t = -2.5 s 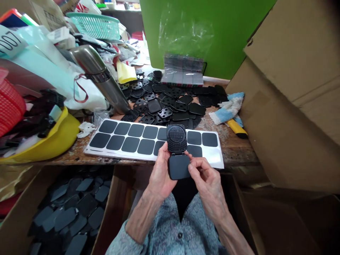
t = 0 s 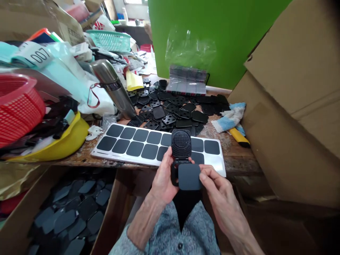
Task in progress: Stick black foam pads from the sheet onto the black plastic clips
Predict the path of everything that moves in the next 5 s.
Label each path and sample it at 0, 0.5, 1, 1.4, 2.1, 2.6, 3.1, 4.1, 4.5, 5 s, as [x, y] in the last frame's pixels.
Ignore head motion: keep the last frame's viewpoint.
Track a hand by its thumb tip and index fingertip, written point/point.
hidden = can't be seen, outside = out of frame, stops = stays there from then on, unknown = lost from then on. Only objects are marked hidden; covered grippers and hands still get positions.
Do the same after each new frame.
black hinged plastic clip: [182, 158] [183, 158] [182, 158] [181, 157] [180, 157] [146, 143] stops
black foam pad: [189, 177] [185, 174] [184, 173] [183, 173] [180, 172] [143, 155] [138, 152] stops
black hinged plastic clip: hidden hidden hidden hidden hidden hidden hidden hidden [197, 113] [196, 101]
black foam pad: [211, 147] [211, 147] [211, 147] [211, 147] [211, 147] [211, 147] [211, 147] [220, 149] [233, 166] [241, 176]
left hand: [174, 148]/[188, 149] [174, 149]/[189, 150] [173, 149]/[186, 151] [172, 149]/[186, 150] [173, 150]/[185, 152] [145, 139]/[141, 135] [198, 157]/[199, 144] [198, 159]/[200, 145] [191, 117]/[199, 108] [195, 112]/[197, 106]
right hand: [202, 174]/[200, 181] [197, 172]/[195, 179] [196, 173]/[194, 179] [195, 172]/[191, 176] [190, 173]/[191, 175] [214, 144]/[207, 140] [210, 141]/[207, 141] [228, 145]/[223, 146] [244, 170]/[241, 163] [255, 180]/[251, 175]

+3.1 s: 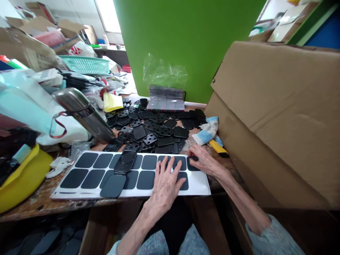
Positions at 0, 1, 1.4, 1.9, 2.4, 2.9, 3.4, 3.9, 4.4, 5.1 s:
black hinged plastic clip: hidden hidden [178, 131] [174, 121] [167, 182] [168, 189] [169, 189] [168, 189] [167, 187] [151, 182]
black foam pad: [193, 164] [201, 168] [215, 184] [222, 195] [194, 208] [174, 210] [171, 209] [171, 207] [169, 205] [147, 201]
left hand: [183, 178]/[183, 163] [182, 180]/[183, 165] [172, 135]/[180, 126] [174, 132]/[176, 126] [160, 170]/[174, 173] [159, 176]/[174, 176] [159, 177]/[172, 174] [159, 177]/[173, 175] [158, 177]/[172, 175] [146, 172]/[148, 168]
right hand: [193, 158]/[189, 158] [207, 163]/[203, 164] [226, 186]/[222, 179] [236, 197]/[231, 193] [207, 209]/[203, 211] [186, 208]/[185, 215] [184, 206]/[183, 214] [182, 206]/[182, 213] [181, 205]/[181, 212] [172, 201]/[171, 198]

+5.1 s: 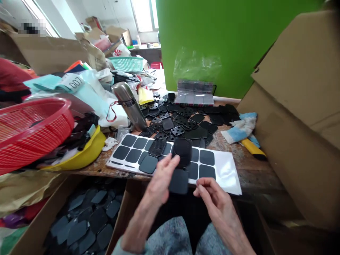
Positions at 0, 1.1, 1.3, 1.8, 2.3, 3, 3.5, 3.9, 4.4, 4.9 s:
black hinged plastic clip: [181, 166] [153, 155] stops
black foam pad: [178, 181] [149, 164] stops
black hinged plastic clip: hidden hidden hidden hidden hidden [193, 122] [188, 167] [191, 175] stops
black foam pad: [207, 174] [207, 174] [207, 174] [207, 173] [254, 182] [239, 193] [219, 196] [197, 192] [194, 193] [193, 192]
left hand: [179, 156]/[178, 154] [192, 170]/[197, 158] [193, 169]/[197, 158] [191, 169]/[197, 158] [190, 150]/[192, 144] [187, 132]/[187, 132] [182, 155]/[196, 160] [182, 163]/[196, 165] stops
right hand: [201, 187]/[199, 185] [207, 168]/[205, 168] [208, 169]/[201, 165] [208, 167]/[202, 165] [266, 182]/[260, 177] [252, 200]/[244, 192] [233, 197]/[232, 204] [210, 192]/[209, 200] [207, 192]/[206, 197] [206, 192]/[205, 198]

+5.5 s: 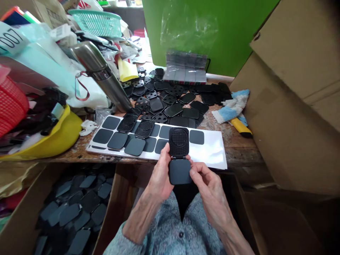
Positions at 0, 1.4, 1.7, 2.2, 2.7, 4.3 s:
black hinged plastic clip: [122, 132] [122, 132] [124, 126] [124, 134] [134, 135] hidden
black foam pad: [117, 141] [117, 141] [109, 144] hidden hidden hidden
black hinged plastic clip: [140, 137] [140, 137] [140, 137] [131, 135] [136, 135] hidden
black hinged plastic clip: [180, 157] [174, 155] [149, 137] [139, 133] [141, 133] hidden
black foam pad: [180, 171] [174, 171] [147, 150] [139, 143] [140, 142] hidden
left hand: [170, 145]/[185, 146] [166, 144]/[170, 140] [134, 127]/[134, 123] [128, 129]/[119, 120] unknown
right hand: [193, 170]/[194, 177] [183, 169]/[183, 166] [150, 144]/[153, 144] [144, 141]/[144, 138] [142, 141]/[145, 136] [161, 174]/[155, 174]

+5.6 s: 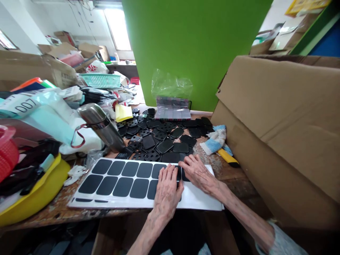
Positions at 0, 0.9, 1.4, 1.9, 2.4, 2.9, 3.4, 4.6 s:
black hinged plastic clip: hidden [166, 143] [167, 143] [156, 155] [168, 201] [169, 205] stops
black foam pad: [187, 174] [220, 194] [216, 208] [219, 209] [188, 226] [174, 227] [173, 228] [170, 226]
left hand: [177, 180]/[178, 168] [168, 150]/[165, 144] [167, 152]/[169, 137] [154, 144]/[165, 149] [160, 181]/[176, 185] [160, 185]/[176, 185] [160, 186]/[177, 190] [158, 187]/[175, 190]
right hand: [187, 169]/[181, 169] [234, 202]/[232, 199] [232, 209]/[227, 209] [230, 215]/[226, 216] [201, 223]/[196, 229] [187, 224]/[188, 236] [186, 224]/[187, 236] [181, 225]/[183, 232]

